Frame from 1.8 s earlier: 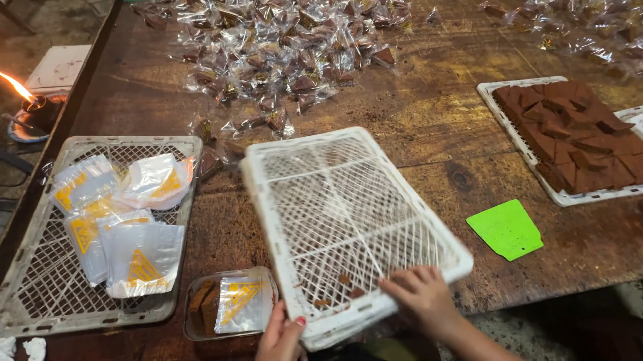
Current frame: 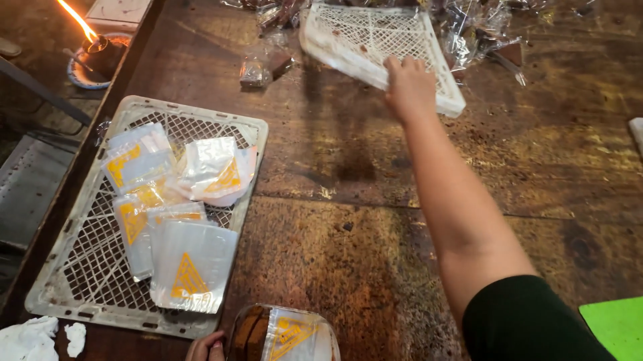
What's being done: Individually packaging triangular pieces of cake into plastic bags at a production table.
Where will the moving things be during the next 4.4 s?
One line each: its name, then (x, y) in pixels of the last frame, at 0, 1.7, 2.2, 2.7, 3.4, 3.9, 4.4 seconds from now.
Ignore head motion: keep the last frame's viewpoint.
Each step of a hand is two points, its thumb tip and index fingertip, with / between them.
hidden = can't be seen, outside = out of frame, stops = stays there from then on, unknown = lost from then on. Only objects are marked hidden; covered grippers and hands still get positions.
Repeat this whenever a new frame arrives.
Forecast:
stack of empty white mesh trays: (380, 55) (373, 229) stops
white tray of sliced cake: outside outside outside (527, 180) (438, 193) (396, 230) (384, 233)
pile of bagged cake pieces: (472, 30) (341, 29) stops
left hand: (216, 342)/(223, 333) (182, 323)/(170, 310) (184, 319)/(174, 306) (182, 318)/(172, 305) (179, 333)/(174, 313) (183, 329)/(183, 311) (163, 353)/(153, 345)

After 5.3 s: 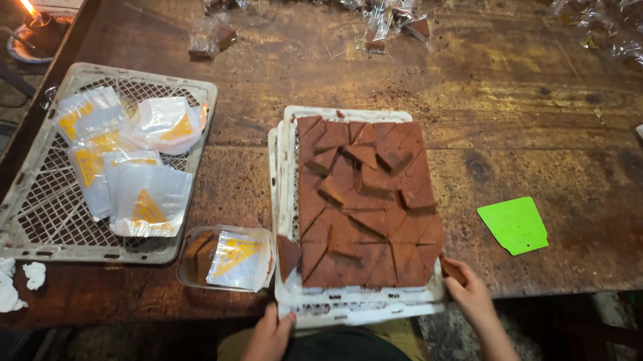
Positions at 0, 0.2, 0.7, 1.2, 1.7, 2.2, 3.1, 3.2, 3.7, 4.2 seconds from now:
white tray of sliced cake: (362, 206) (362, 211) (357, 216) (348, 209) stops
triangular cake piece: (452, 271) (464, 240) (427, 241) (390, 241) (390, 241) (390, 241) (390, 241) (390, 241) (390, 238) (322, 257)
triangular cake piece: (287, 256) (287, 256) (287, 256) (274, 269) (346, 245) (309, 247) hidden hidden hidden hidden
triangular cake piece: (342, 246) (342, 246) (342, 246) hidden hidden hidden (298, 234) (308, 225) hidden hidden
clear bag with yellow print: hidden hidden hidden (232, 254) (239, 256) (308, 250) hidden hidden hidden hidden
left hand: (291, 316)/(284, 311) (278, 324)/(272, 315) (286, 316)/(275, 330) outside (263, 271)/(266, 274) (310, 295)/(332, 266) (292, 270)/(308, 238) (311, 284)/(333, 258) (262, 271)/(264, 274) (294, 277)/(312, 247)
right hand: (449, 278)/(445, 262) (450, 250)/(459, 228) (353, 225)/(353, 202) (280, 287)/(296, 273) (340, 256)/(344, 237) (324, 270)/(320, 248) (319, 275)/(307, 258) (323, 262)/(327, 245) (393, 235)/(386, 219) (355, 278)/(341, 266)

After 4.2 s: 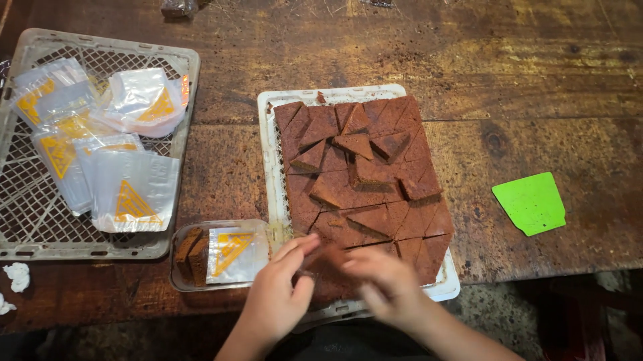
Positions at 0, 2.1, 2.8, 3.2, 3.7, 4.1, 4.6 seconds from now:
triangular cake piece: hidden hidden (386, 200) (332, 237) (349, 221) (317, 242) hidden
triangular cake piece: hidden hidden (379, 226) (326, 259) (326, 259) (331, 268) (337, 276)
clear bag with yellow print: hidden hidden (231, 254) (233, 249) (234, 248) (312, 237) hidden
right hand: (363, 278)/(348, 267) (376, 224)/(372, 199) (388, 211)/(396, 196) (344, 246)/(350, 236) (362, 230)/(369, 216) (342, 260)/(332, 245) (337, 287)/(330, 260)

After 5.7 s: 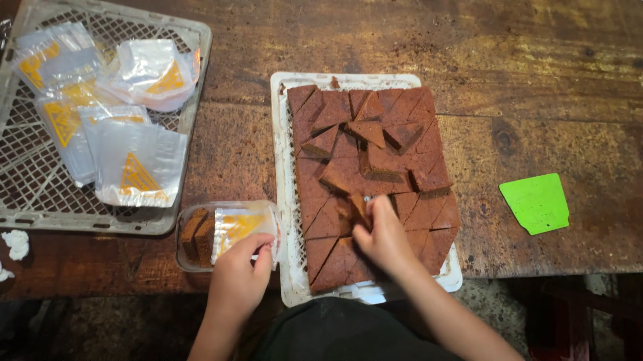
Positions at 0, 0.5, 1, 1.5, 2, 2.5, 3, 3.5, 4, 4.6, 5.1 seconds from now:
triangular cake piece: (358, 209) (308, 235) hidden hidden hidden hidden hidden hidden hidden hidden hidden
triangular cake piece: (336, 178) (336, 178) (334, 173) (329, 188) (316, 227) hidden hidden hidden hidden hidden hidden
clear bag with yellow print: hidden hidden hidden hidden (242, 238) (243, 229) (281, 217) (282, 207) hidden hidden hidden
left hand: (266, 251)/(271, 244) (319, 275)/(341, 249) (268, 257)/(269, 256) (265, 250)/(279, 225) (295, 259)/(318, 240) (263, 248)/(268, 243) (304, 274)/(330, 249) (293, 247)/(300, 231) (269, 272)/(261, 253) (278, 247)/(261, 247) (265, 253)/(268, 252)
right hand: (356, 228)/(368, 219) (335, 259)/(331, 238) (321, 181)/(335, 151) (328, 200)/(317, 182) (333, 222)/(312, 209) (314, 228)/(324, 218) (324, 227)/(314, 207) (337, 231)/(321, 212) (360, 241)/(356, 223) (359, 242)/(368, 231) (361, 248)/(370, 234)

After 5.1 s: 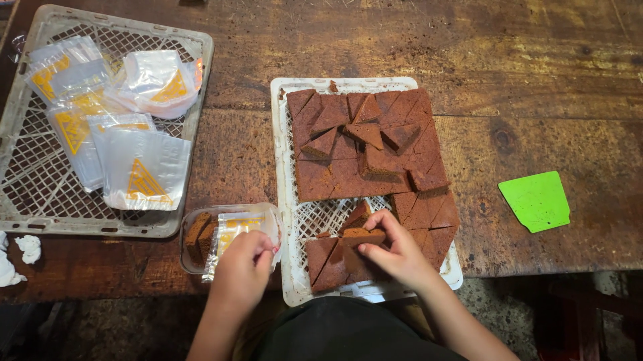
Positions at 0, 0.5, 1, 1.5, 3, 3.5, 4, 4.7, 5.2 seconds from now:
triangular cake piece: (363, 239) (305, 248) (320, 230) hidden hidden hidden hidden hidden hidden
triangular cake piece: (358, 215) (358, 215) (358, 215) (358, 215) (363, 223) (358, 203) (351, 232) hidden hidden
triangular cake piece: hidden hidden hidden hidden hidden (332, 267) (331, 252) (331, 227) (326, 116)
left hand: (267, 252)/(270, 251) (270, 256)/(288, 222) (333, 293)/(357, 267) (280, 248)/(274, 241) (328, 225)/(336, 219) (307, 237)/(325, 218) (329, 273)/(353, 251) (276, 254)/(289, 228) (278, 249)/(281, 239)
right hand: (361, 246)/(369, 232) (340, 263)/(316, 242) (346, 242)/(333, 220) (324, 263)/(319, 240) (378, 234)/(361, 217) (360, 214)/(367, 195) (365, 227)/(351, 206) (347, 239)/(342, 216) (392, 225)/(374, 190)

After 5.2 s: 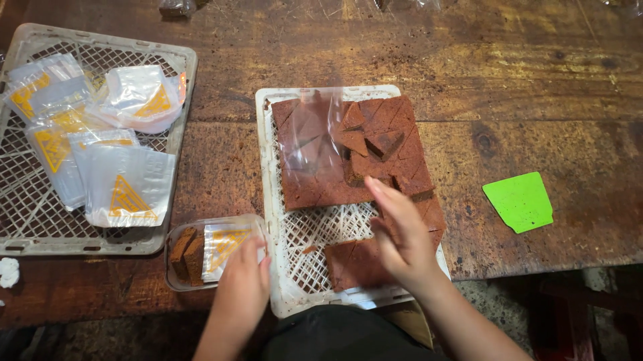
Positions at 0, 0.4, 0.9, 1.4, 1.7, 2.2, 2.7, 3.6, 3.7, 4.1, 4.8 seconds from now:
triangular cake piece: (340, 263) (338, 243) (337, 258) hidden hidden hidden hidden hidden hidden hidden hidden
triangular cake piece: hidden hidden hidden (346, 262) (306, 249) hidden hidden hidden hidden hidden hidden
triangular cake piece: hidden hidden hidden hidden (367, 232) (360, 243) (318, 236) hidden hidden hidden hidden
triangular cake piece: hidden hidden hidden hidden hidden (317, 271) (311, 262) (299, 245) (303, 246) (317, 235) (304, 234)
clear bag with yellow print: hidden hidden hidden hidden hidden hidden (230, 246) (228, 243) (233, 239) (232, 243) (304, 226)
left hand: (266, 259)/(268, 248) (257, 267)/(264, 257) (305, 289)/(325, 270) (247, 265)/(253, 255) (279, 264)/(292, 233) (252, 271)/(270, 240) (312, 298)/(338, 270) (262, 254)/(263, 245) (261, 251)/(258, 248) (273, 256)/(274, 243) (308, 290)/(332, 262)
right hand: (376, 231)/(357, 197) (349, 253)/(347, 245) (347, 255)/(318, 233) (348, 266)/(344, 261) (335, 267)/(315, 249) (350, 258)/(364, 237) (338, 264)/(328, 245) (315, 258)/(311, 245) (320, 259)/(318, 246) (334, 249)/(336, 234) (331, 262)/(324, 247)

